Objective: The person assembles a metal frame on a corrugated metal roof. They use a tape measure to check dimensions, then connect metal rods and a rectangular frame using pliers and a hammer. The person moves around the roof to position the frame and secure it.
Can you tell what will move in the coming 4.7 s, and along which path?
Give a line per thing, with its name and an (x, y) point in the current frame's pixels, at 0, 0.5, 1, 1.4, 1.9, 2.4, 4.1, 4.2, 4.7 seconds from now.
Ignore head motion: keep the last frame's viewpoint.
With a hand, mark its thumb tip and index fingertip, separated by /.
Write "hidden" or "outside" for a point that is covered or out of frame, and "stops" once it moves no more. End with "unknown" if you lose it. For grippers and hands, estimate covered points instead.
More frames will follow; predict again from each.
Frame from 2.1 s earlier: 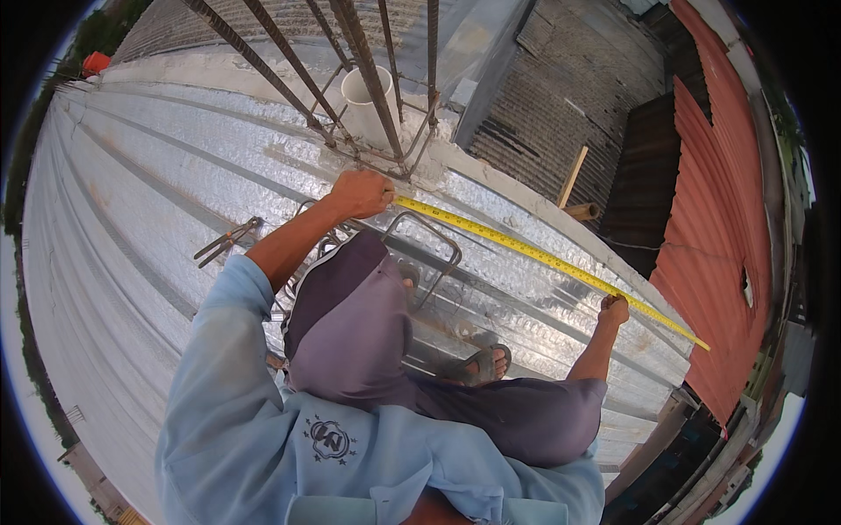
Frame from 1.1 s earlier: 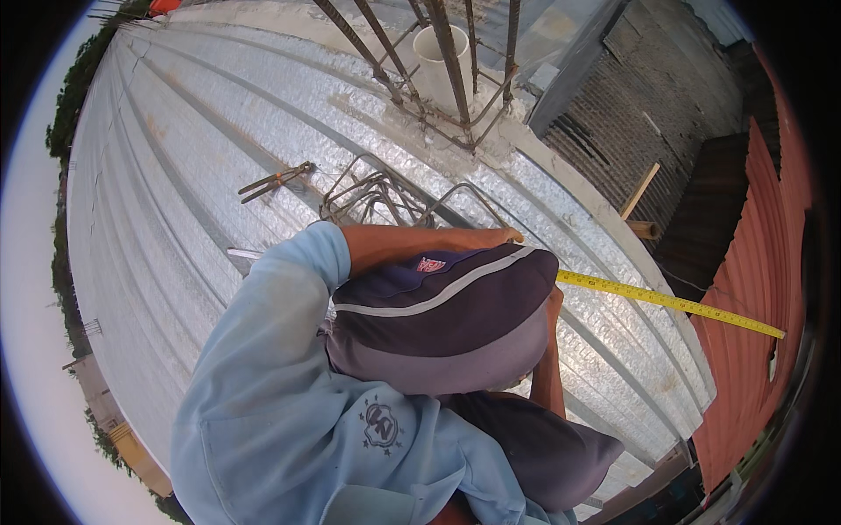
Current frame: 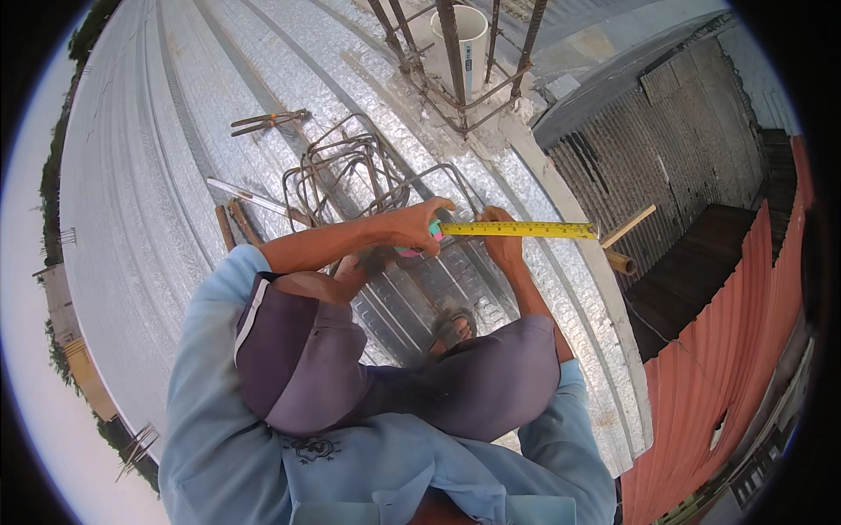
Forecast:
pink and teal tape measure: (423, 239) (275, 215) (259, 201) (256, 216) (307, 268) (345, 304) stops
rectangular rebar stirrup: (436, 203) (421, 221) (419, 225) (408, 228) (317, 250) (285, 314) (83, 401) (79, 399) (146, 367)
left hand: (435, 250)/(451, 208) (290, 199)/(292, 169) (279, 191)/(286, 152) (273, 197)/(288, 172) (372, 293)/(376, 266) (336, 214)/(316, 164) (209, 321)/(225, 312) (212, 303)/(232, 298) (247, 214)/(290, 227)
right hand: (481, 219)/(489, 209) (468, 203)/(470, 190) (482, 204)/(480, 200) (470, 196)/(469, 201) (397, 154)/(397, 164) (356, 191)/(364, 199) (259, 338)/(288, 324) (256, 321)/(287, 306) (303, 222)/(324, 242)

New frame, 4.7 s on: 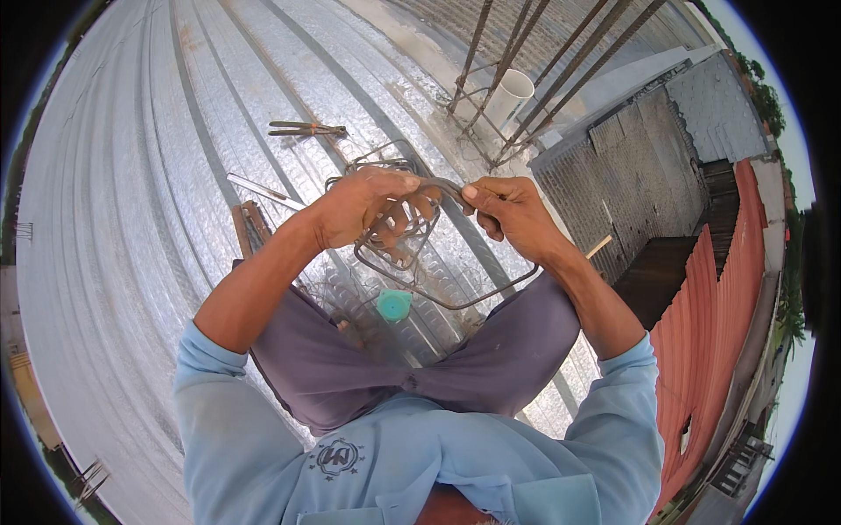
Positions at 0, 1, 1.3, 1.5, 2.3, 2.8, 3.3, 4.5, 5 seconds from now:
rectangular rebar stirrup: (447, 243) (415, 183) (414, 182) (414, 181) (414, 186) (405, 184) (297, 124) (225, 174) (270, 167)
rectangular rebar stirrup: hidden hidden hidden hidden hidden (389, 206) (389, 206) (391, 196) (416, 150)
left hand: (421, 171)/(434, 197) (344, 129)/(356, 141) (345, 123)/(356, 144) (339, 123)/(353, 141) (341, 121)/(352, 145) (334, 114)/(342, 137) (198, 135)/(207, 150) (207, 137)/(211, 150) (260, 124)/(262, 128)
right hand: (463, 190)/(464, 213) (515, 122)/(484, 141) (482, 143)/(475, 133) (482, 138)/(473, 127) (487, 145)/(478, 133) (479, 146)/(470, 135) (431, 178)/(427, 181) (381, 230)/(386, 227) (480, 126)/(472, 136)

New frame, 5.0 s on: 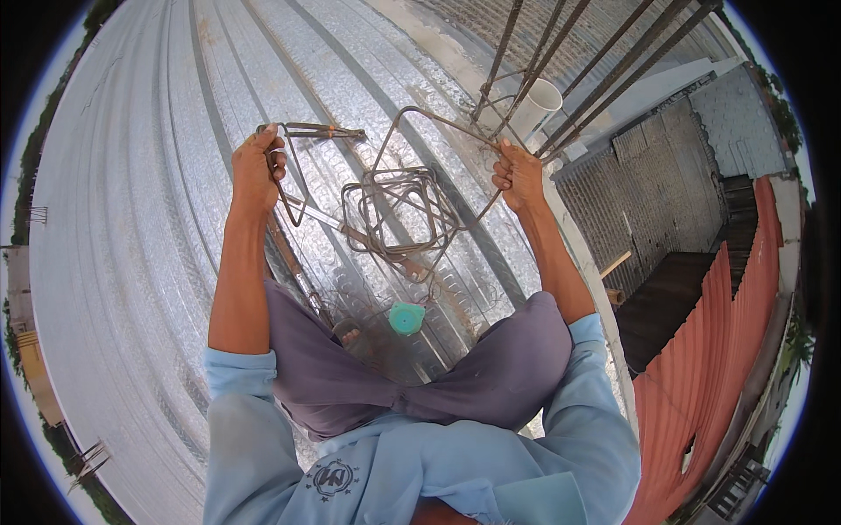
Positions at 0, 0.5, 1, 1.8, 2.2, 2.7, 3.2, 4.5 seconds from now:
pink and teal tape measure: (406, 318) (406, 318) (406, 318) (406, 318) (406, 318) (406, 318) (406, 318) (415, 233)
rectangular rebar stirrup: (284, 173) (357, 171) (403, 188) (390, 183) (392, 208) (421, 258) (423, 256) (264, 204)
rectangular rebar stirrup: (438, 171) (383, 226) (362, 307) (357, 289) (374, 288) (386, 283) (385, 268) (263, 217)
left hand: (274, 127)/(277, 132) (345, 145)/(340, 153) (386, 232)/(371, 230) (358, 208)/(346, 221) (386, 199)/(373, 215) (401, 202)/(394, 218) (404, 198)/(409, 217) (225, 141)/(239, 117)
right hand: (507, 139)/(498, 149) (478, 164)/(466, 176) (438, 280)/(475, 270) (484, 195)/(490, 245) (457, 189)/(458, 231) (429, 195)/(457, 215) (426, 201)/(432, 198) (418, 197)/(383, 206)

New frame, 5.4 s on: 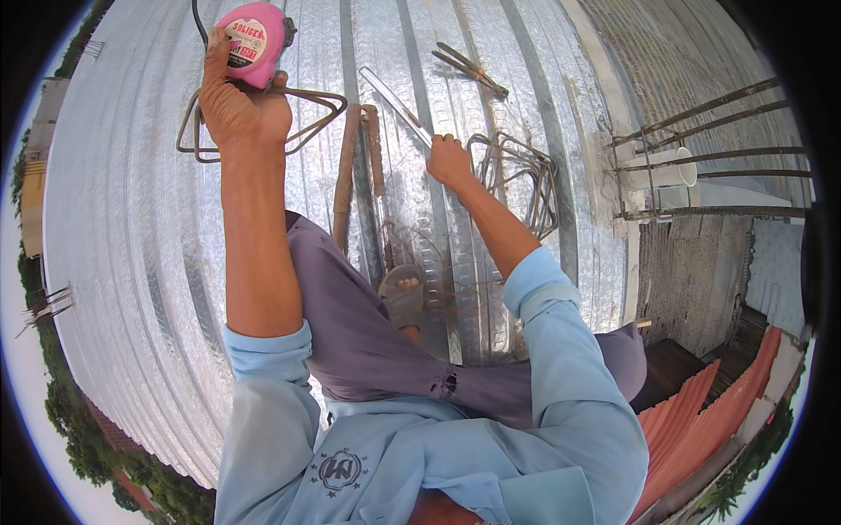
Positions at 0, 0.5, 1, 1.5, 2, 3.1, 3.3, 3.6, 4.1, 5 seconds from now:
pink and teal tape measure: (254, 46) (350, 52) (370, 144) (237, 157) (175, 172) (348, 210) (259, 182) (251, 192) (215, 227) (156, 274)
rectangular rebar stirrup: (263, 125) (421, 102) (444, 237) (440, 265) (279, 210) (394, 235) (329, 205) (317, 228) (288, 225) (235, 298)
rectangular rebar stirrup: (265, 129) (423, 106) (445, 243) (442, 270) (283, 214) (394, 239) (330, 210) (320, 232) (289, 229) (237, 301)
left hand: (223, 37)/(221, 30) outside (317, 76)/(339, 60) (351, 61)/(333, 42) (129, 176)/(146, 152) (303, 101)/(358, 97) (218, 150)/(256, 121) (205, 128)/(236, 122) (164, 161)/(193, 151) (122, 265)/(139, 242)
right hand: (435, 151)/(438, 146) (462, 134)/(466, 126) (473, 298)/(472, 290) (497, 286)/(491, 275) (533, 284)/(529, 278) (430, 238)/(436, 235) (519, 244)/(515, 222) (459, 336)/(458, 329) (442, 325)/(438, 322) (413, 301)/(411, 295)

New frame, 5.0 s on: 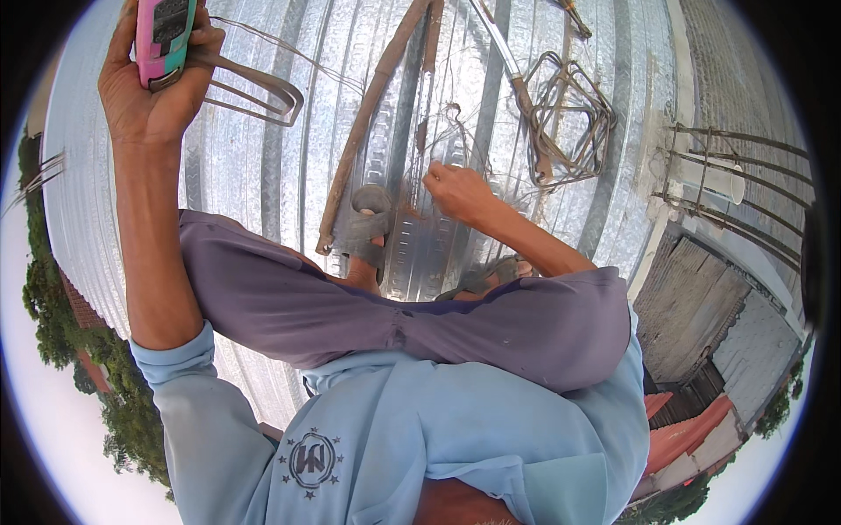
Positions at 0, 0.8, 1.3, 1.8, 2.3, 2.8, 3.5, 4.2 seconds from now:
pink and teal tape measure: (164, 39) outside outside outside (178, 12) outside outside outside
rectangular rebar stirrup: (247, 89) (274, 60) (292, 35) (311, 21) (238, 52) (304, 63) (345, 50) (334, 35)
rectangular rebar stirrup: (248, 93) (275, 65) (294, 39) (312, 24) (240, 56) (308, 66) (349, 52) (335, 41)
bunch of thin tie wires: (449, 147) (520, 131) (559, 114) (581, 89) (546, 72) (495, 31) (425, 29) outside
left hand: (132, 19)/outside outside outside outside (142, 3)/outside outside outside outside
right hand: (434, 189)/(434, 183) (512, 62)/(517, 64) outside/(574, 34) outside outside outside outside outside/(429, 13)

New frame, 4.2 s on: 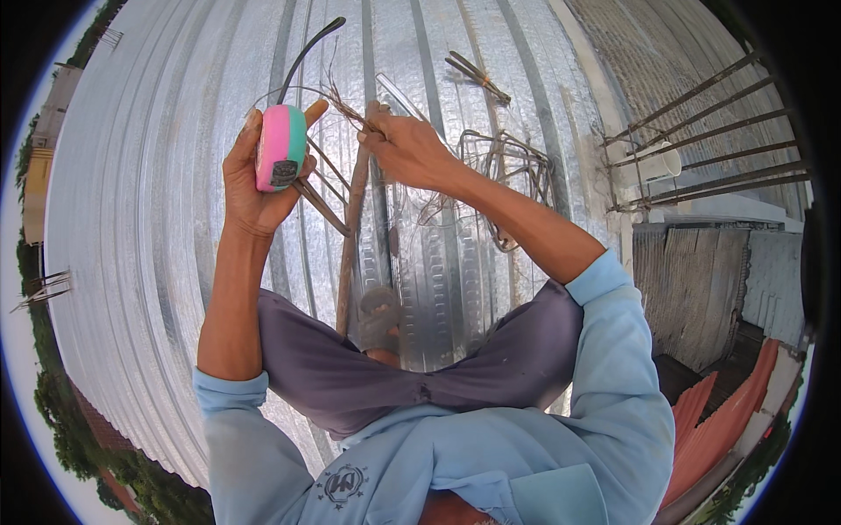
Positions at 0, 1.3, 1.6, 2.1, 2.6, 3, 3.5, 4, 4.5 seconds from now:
pink and teal tape measure: (280, 148) (314, 122) (247, 119) (106, 212) (74, 244) (111, 214) (124, 194) (130, 198) (144, 185)
rectangular rebar stirrup: (322, 188) (346, 196) (244, 175) (192, 216) (144, 241) (192, 221) (202, 206) stops
rectangular rebar stirrup: (323, 192) (349, 194) (248, 175) (194, 220) (147, 243) (195, 223) (205, 208) (202, 209) (208, 208)
bunch of thin tie wires: (368, 125) (296, 115) (228, 115) (204, 160) (127, 163) (174, 143) (201, 135) (204, 139) (202, 149)
long rusty metal bar: (353, 210) (353, 210) (353, 210) (353, 210) (353, 210) (353, 210) (356, 215) (329, 139) (411, 175)
left hand: (250, 115)/(283, 117) (288, 94)/(309, 96) (209, 104)/(224, 101) (87, 217)/(100, 198) (62, 258)/(67, 239) (94, 223)/(101, 208) (104, 198)/(113, 186) (108, 203)/(117, 192) (115, 193)/(124, 188)
right hand: (364, 137)/(377, 144) (369, 153)/(355, 114) (404, 159)/(393, 125) (497, 207)/(507, 208) (578, 239)/(583, 242) (593, 198)/(595, 181) (340, 238)/(362, 236) (301, 124)/(317, 115) (436, 198)/(433, 182)

